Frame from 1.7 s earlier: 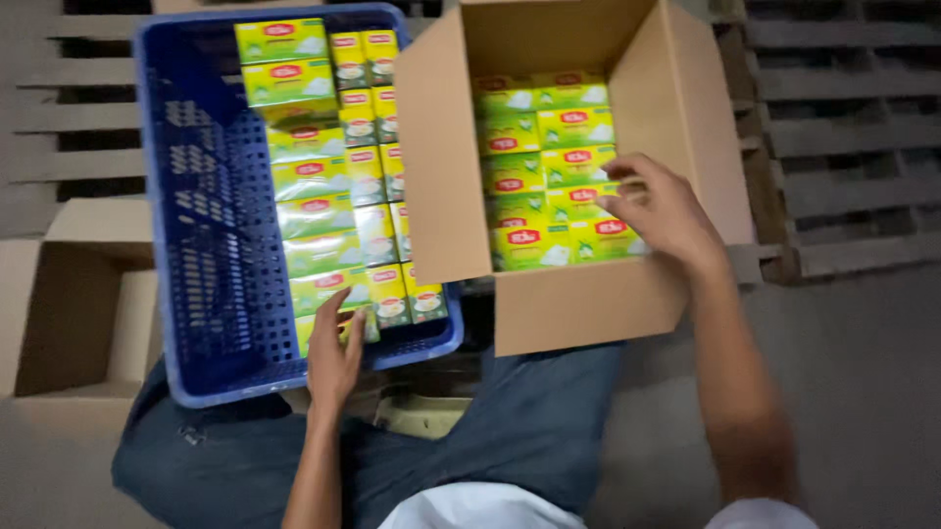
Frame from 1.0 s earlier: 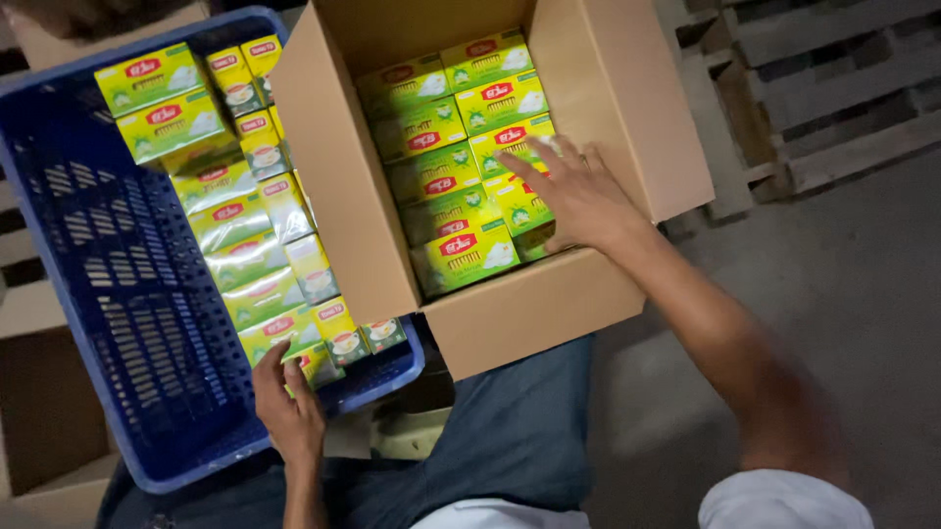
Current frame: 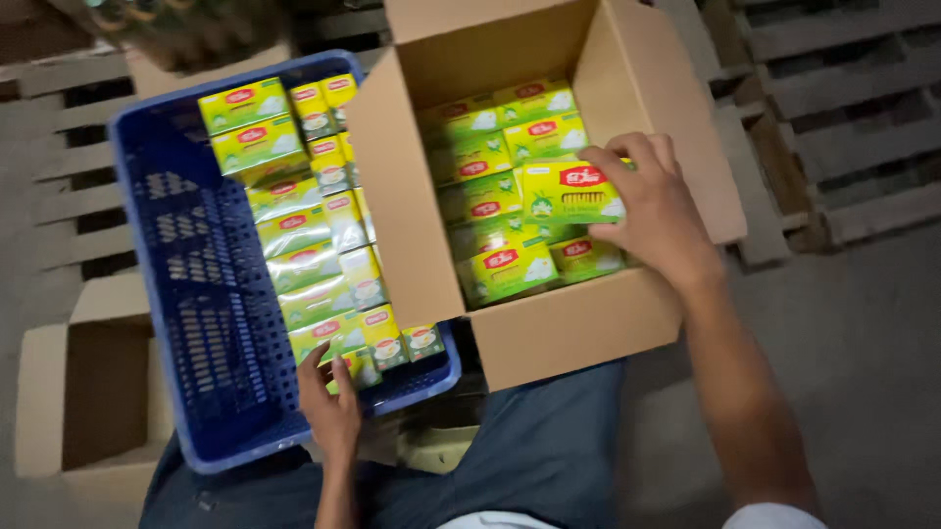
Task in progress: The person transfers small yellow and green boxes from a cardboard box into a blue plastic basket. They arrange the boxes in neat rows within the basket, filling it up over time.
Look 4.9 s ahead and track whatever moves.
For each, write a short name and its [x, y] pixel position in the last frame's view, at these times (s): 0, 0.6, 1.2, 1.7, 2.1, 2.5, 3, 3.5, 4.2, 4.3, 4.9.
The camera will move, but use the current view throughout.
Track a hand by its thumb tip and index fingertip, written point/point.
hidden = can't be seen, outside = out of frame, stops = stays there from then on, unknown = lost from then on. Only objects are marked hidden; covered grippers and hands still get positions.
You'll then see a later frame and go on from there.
yellow-green tea box: [573, 193] [364, 360] [297, 370] [267, 296] [261, 220] [271, 191] [283, 194] [287, 193] [269, 187] stops
left hand: [336, 361]/[327, 345] [293, 399]/[278, 354] [256, 380]/[249, 353] [226, 298]/[203, 288] [217, 223]/[206, 211] [219, 189]/[216, 172] [222, 181]/[230, 166] [229, 157]/[221, 143] [305, 147]/[272, 117] stops
right hand: [593, 230]/[583, 159] [415, 386]/[336, 330] [389, 341]/[361, 286] [432, 284]/[401, 236] [443, 283]/[416, 251] [435, 283]/[410, 250] [438, 286]/[413, 251] [444, 290]/[417, 253] [451, 291]/[420, 249] [450, 289]/[422, 250] [439, 277]/[414, 241]

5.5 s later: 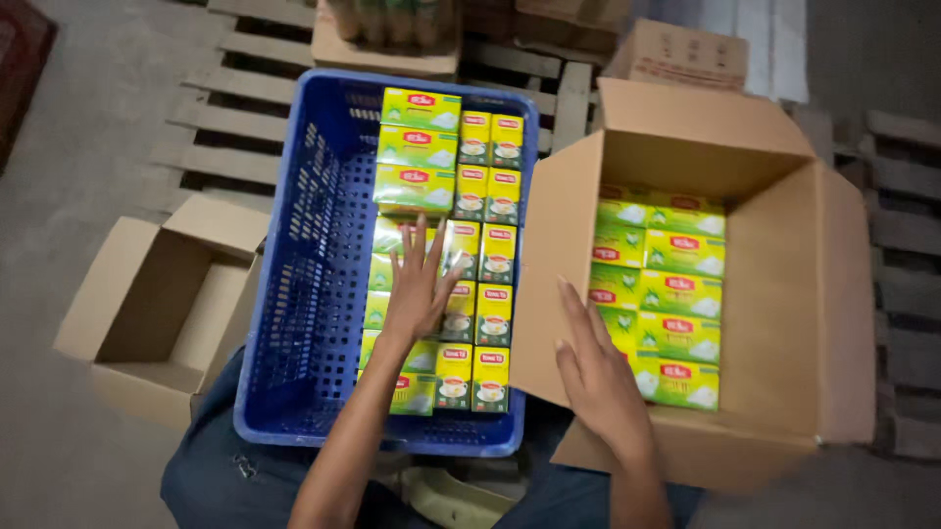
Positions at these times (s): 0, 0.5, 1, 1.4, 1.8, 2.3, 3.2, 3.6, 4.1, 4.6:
yellow-green tea box: [635, 375] [635, 375] [619, 356] [629, 330] [676, 300] [664, 321] [410, 417] [391, 400] [371, 279] [383, 226]
left hand: [459, 269]/[444, 225] [420, 401]/[411, 350] [421, 396]/[411, 363] [415, 398]/[414, 363] [415, 397]/[413, 365] [406, 392]/[403, 363] [385, 410]/[386, 359] [355, 392]/[361, 350] [331, 276]/[324, 250] [346, 216]/[341, 195]
right hand: [562, 343]/[561, 286] [622, 341]/[618, 281] [644, 392]/[621, 319] [644, 363]/[643, 304] [672, 336]/[709, 286] [652, 365]/[717, 292] [442, 445]/[427, 388] [447, 424]/[443, 399] [541, 354]/[587, 311] [550, 352]/[595, 313]

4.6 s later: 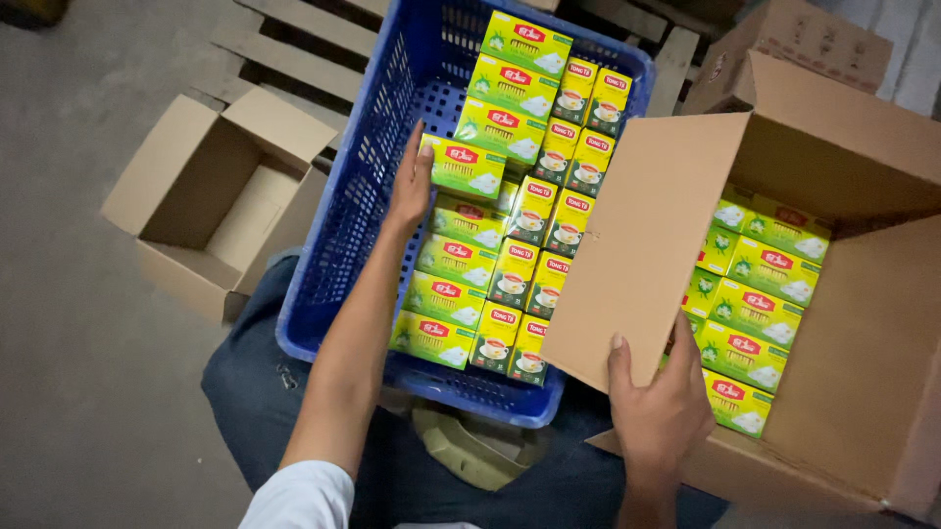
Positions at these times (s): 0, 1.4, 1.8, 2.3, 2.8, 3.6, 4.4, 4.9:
yellow-green tea box: [462, 168] [490, 173] stops
yellow-green tea box: [718, 248] [718, 248] [718, 248] [718, 248] [718, 248] [718, 248] [686, 241] [693, 243]
left hand: [426, 148]/[421, 123] [511, 171]/[506, 123] [529, 173]/[517, 123] [549, 158]/[535, 105] [506, 237]/[486, 189] [471, 347]/[457, 313] [465, 342]/[466, 318] [464, 342]/[466, 320]
right hand: [622, 345]/[682, 315] [626, 343]/[680, 316] [625, 347]/[682, 322] [626, 348]/[682, 321] [623, 342]/[679, 314] [718, 291]/[734, 255] [691, 277]/[716, 223] [694, 283]/[718, 226]

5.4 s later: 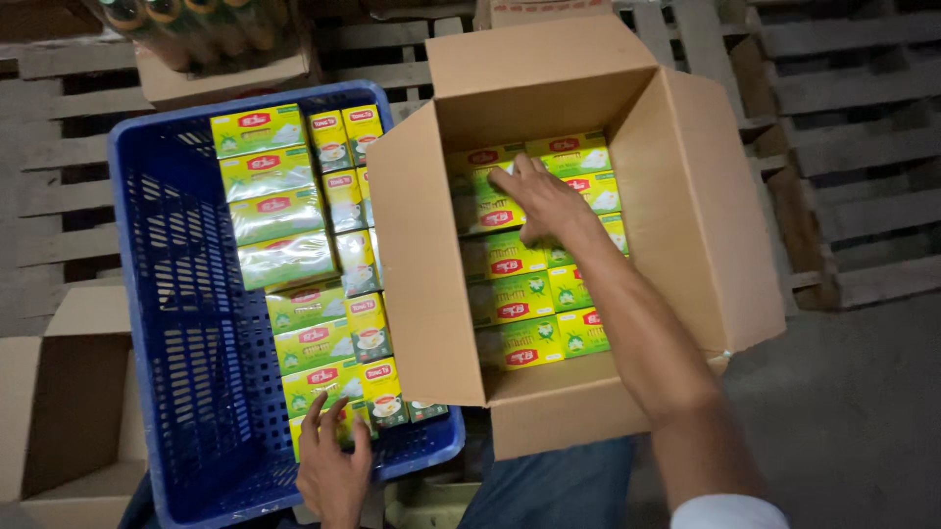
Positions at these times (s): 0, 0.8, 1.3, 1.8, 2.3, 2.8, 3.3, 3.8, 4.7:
yellow-green tea box: [493, 209] [552, 177] [576, 217] [409, 409] [315, 463] [265, 363] [279, 311] [302, 302] [301, 308]
left hand: [356, 421]/[345, 400] [356, 419]/[349, 401] [355, 427]/[345, 405] [309, 449]/[316, 409] [283, 458]/[263, 400] [233, 378]/[219, 370] [245, 316]/[232, 307] [259, 305]/[245, 287] [319, 304]/[291, 273]
right hand: [531, 238]/[501, 186] [572, 213]/[578, 151] [584, 254]/[610, 185] [448, 438]/[462, 334] [373, 490]/[331, 413] [414, 379]/[411, 303] [418, 374]/[418, 317] stops

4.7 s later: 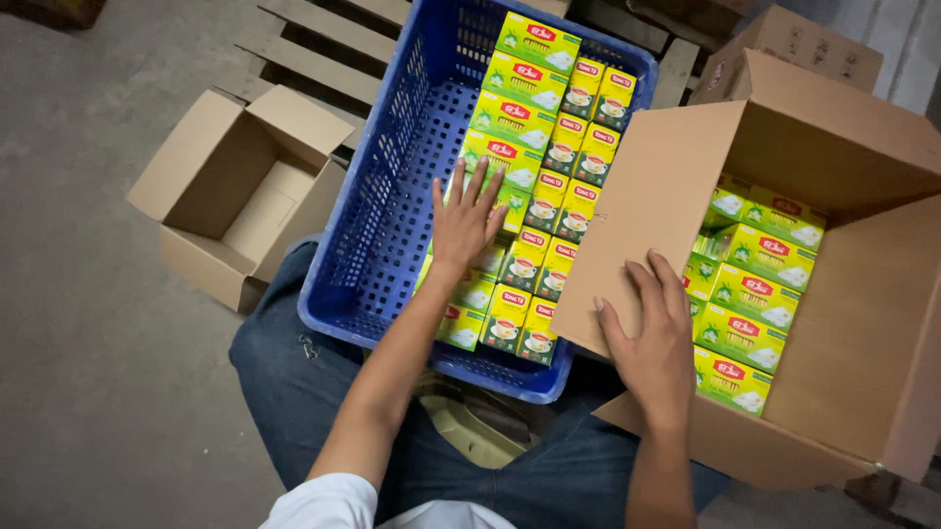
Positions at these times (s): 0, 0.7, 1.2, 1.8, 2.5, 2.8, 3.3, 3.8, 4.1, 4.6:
yellow-green tea box: [701, 275] [701, 275] [701, 275] [668, 270] [667, 272] [665, 271] [668, 258] [670, 250] [693, 233] [728, 266]
left hand: [506, 206]/[504, 168] [520, 196]/[508, 150] [493, 327]/[491, 280] [492, 332]/[494, 303] [495, 328]/[493, 301] [493, 328]/[493, 300] [491, 328]/[489, 300] [488, 323]/[491, 298] [484, 323]/[488, 298] [479, 329]/[485, 304]
right hand: [599, 303]/[628, 267] [616, 294]/[642, 266] [703, 275]/[720, 241] [680, 299]/[680, 239] [686, 298]/[678, 244] [688, 300]/[674, 245] [672, 292]/[699, 226] [669, 289]/[690, 232] [693, 269]/[721, 215] [725, 312]/[767, 252]

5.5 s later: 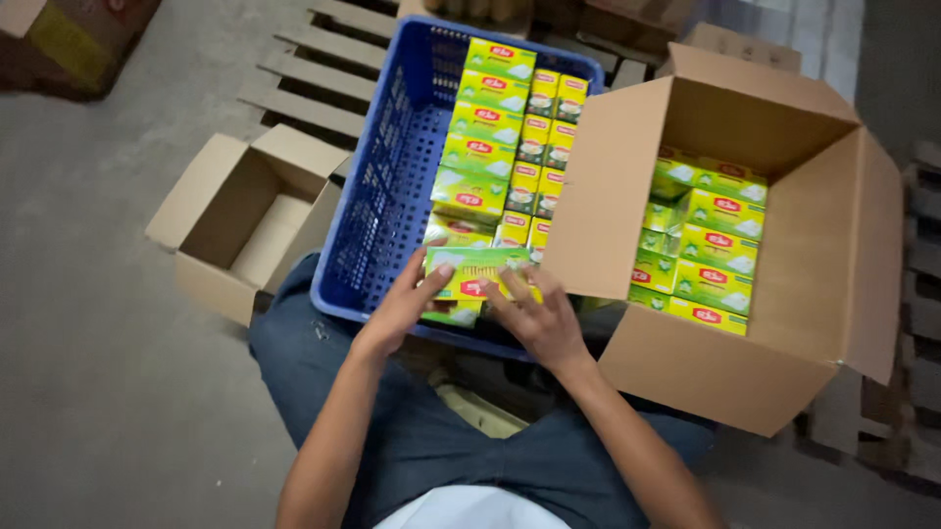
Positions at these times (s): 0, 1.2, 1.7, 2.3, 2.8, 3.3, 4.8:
yellow-green tea box: [478, 273] [460, 232] stops
left hand: [452, 266]/[443, 237] [431, 210]/[436, 201] [440, 211]/[438, 196] [440, 204]/[432, 182] [477, 226]/[468, 190] [482, 227]/[478, 193] [490, 303]/[491, 286]
right hand: [493, 298]/[484, 285] [540, 318]/[560, 278] [543, 318]/[562, 279] [542, 317]/[562, 280] [541, 317]/[559, 277] [541, 317]/[558, 279] [647, 293]/[642, 249]

